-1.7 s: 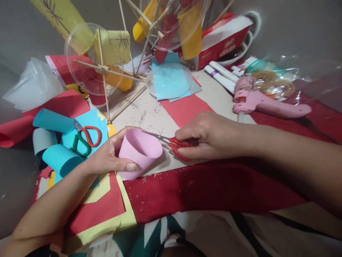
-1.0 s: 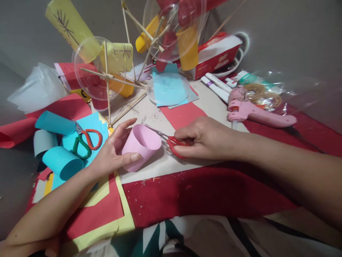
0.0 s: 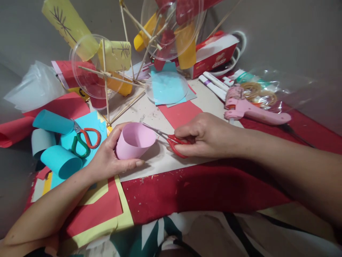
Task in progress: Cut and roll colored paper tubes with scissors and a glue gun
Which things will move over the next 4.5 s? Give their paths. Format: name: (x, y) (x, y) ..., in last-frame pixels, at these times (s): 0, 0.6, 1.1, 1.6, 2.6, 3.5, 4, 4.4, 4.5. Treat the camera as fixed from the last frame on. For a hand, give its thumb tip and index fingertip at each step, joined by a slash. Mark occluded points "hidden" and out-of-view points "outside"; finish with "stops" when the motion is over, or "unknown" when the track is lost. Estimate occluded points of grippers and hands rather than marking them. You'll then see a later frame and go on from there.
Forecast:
pink paper tube: (136, 141) (136, 145) (135, 147) (136, 149) (137, 155) (137, 156) (138, 160) (138, 163) (137, 163)
small red-handled scissors: (170, 139) (172, 141) (172, 143) (172, 144) (170, 147) (171, 149) (170, 150) stops
left hand: (145, 163)/(136, 127) (145, 169)/(139, 129) (139, 173)/(140, 134) (140, 176)/(143, 131) (137, 187)/(147, 139) (134, 190)/(148, 141) (135, 202)/(151, 153) (129, 210)/(152, 162) (128, 211)/(153, 161)
right hand: (175, 145)/(196, 147) (175, 147)/(198, 147) (176, 148)/(199, 147) (176, 150)/(199, 149) (175, 152)/(197, 152) (177, 153)/(199, 154) (174, 156)/(196, 157) stops

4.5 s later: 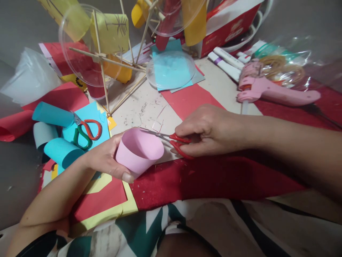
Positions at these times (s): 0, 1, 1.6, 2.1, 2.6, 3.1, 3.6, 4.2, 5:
pink paper tube: (138, 152) (137, 133) (136, 136) (136, 140) (135, 141) (136, 145) (137, 149) (140, 157) (141, 163)
small red-handled scissors: (172, 140) (170, 130) (171, 132) (170, 133) (170, 134) (170, 136) (170, 138) (169, 143) (169, 147)
left hand: (130, 200)/(155, 150) (148, 155)/(141, 118) (146, 163)/(142, 121) (143, 166)/(143, 123) (139, 169)/(144, 126) (138, 174)/(145, 130) (136, 182)/(147, 138) (135, 194)/(154, 146) (127, 204)/(157, 158)
right hand: (176, 144)/(199, 145) (176, 137)/(197, 137) (176, 139)/(200, 137) (177, 139)/(199, 140) (176, 142)/(197, 143) (176, 142)/(196, 143) (174, 144)/(195, 145) (174, 147)/(196, 146) (174, 151)/(194, 151)

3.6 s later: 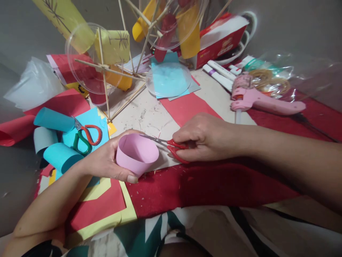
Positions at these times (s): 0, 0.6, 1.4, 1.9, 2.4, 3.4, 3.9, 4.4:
pink paper tube: (137, 155) (140, 163) (141, 169) (141, 171) (136, 148) (135, 148) (135, 149) (137, 153)
small red-handled scissors: (169, 145) (168, 149) (168, 153) (167, 155) (165, 141) (166, 142) (167, 142) (169, 143)
left hand: (135, 189)/(147, 144) (135, 200)/(154, 152) (126, 211)/(157, 164) (121, 215)/(155, 170) (142, 168)/(142, 125) (140, 173)/(144, 137) (136, 177)/(142, 137) (138, 180)/(144, 138)
right hand: (173, 150)/(193, 152) (173, 153)/(194, 153) (173, 158)/(192, 158) (172, 160)/(189, 160) (168, 147)/(188, 147) (171, 149)/(193, 145) (171, 151)/(195, 148) (172, 151)/(193, 149)

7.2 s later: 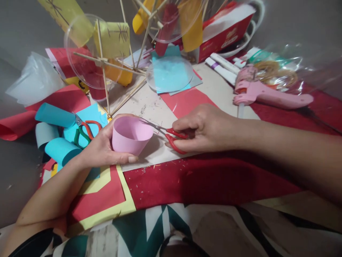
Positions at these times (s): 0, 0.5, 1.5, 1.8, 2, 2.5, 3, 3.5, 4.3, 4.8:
pink paper tube: (131, 136) (133, 138) (132, 140) (133, 144) (132, 145) (135, 149) (136, 150) (132, 131) (132, 135) (132, 139)
left hand: (139, 161)/(139, 121) (140, 165)/(142, 121) (137, 170)/(140, 130) (135, 174)/(143, 138) (133, 176)/(143, 139) (135, 182)/(146, 146) (135, 182)/(151, 140) (144, 154)/(134, 113) (140, 160)/(136, 121) (138, 166)/(139, 131)

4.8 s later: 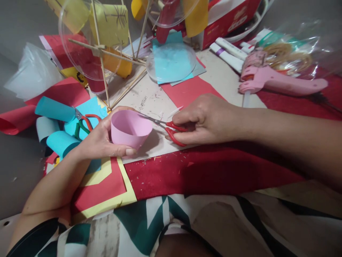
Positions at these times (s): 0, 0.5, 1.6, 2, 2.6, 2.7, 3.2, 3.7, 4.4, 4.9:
pink paper tube: (131, 130) (132, 134) (134, 143) (135, 147) (134, 138) (135, 140) (134, 126) (133, 131) (132, 138) (133, 141)
small red-handled scissors: (166, 126) (166, 128) (166, 132) (166, 136) (166, 129) (166, 131) (165, 124) (165, 127) (166, 131) (166, 132)
left hand: (138, 156)/(138, 121) (135, 159)/(139, 124) (135, 170)/(147, 132) (132, 177)/(148, 140) (131, 162)/(141, 127) (132, 163)/(143, 128) (145, 150)/(139, 110) (142, 153)/(142, 119) (135, 164)/(142, 127) (134, 169)/(143, 131)
right hand: (171, 133)/(194, 131) (171, 135)/(192, 133) (170, 138)/(194, 136) (170, 141)/(191, 139) (169, 136)/(191, 134) (169, 137)/(191, 135) (170, 130)/(191, 131) (171, 133)/(191, 132) (170, 137)/(192, 135) (170, 138)/(191, 137)

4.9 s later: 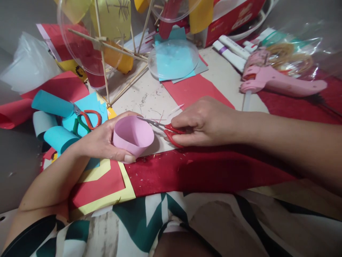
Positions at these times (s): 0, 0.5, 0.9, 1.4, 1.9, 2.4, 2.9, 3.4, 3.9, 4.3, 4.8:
pink paper tube: (133, 137) (135, 140) (134, 142) (135, 149) (133, 160) (134, 161) (130, 164) (132, 167) stops
small red-handled scissors: (166, 129) (166, 131) (167, 132) (166, 137) (165, 140) (165, 141) (166, 143) (166, 145) stops
left hand: (133, 165)/(143, 127) (135, 168)/(149, 131) (134, 171)/(147, 133) (127, 185)/(151, 144) (115, 196)/(147, 158) (114, 195)/(150, 158) (106, 201)/(150, 162) (103, 203)/(154, 168) stops
right hand: (170, 135)/(192, 134) (172, 138)/(191, 137) (171, 136)/(195, 136) (171, 141)/(193, 139) (168, 146)/(190, 143) (167, 146)/(189, 145) (166, 148)/(188, 148) (169, 152)/(188, 149) (167, 152)/(189, 150) (167, 154)/(184, 151) (165, 154)/(185, 152)

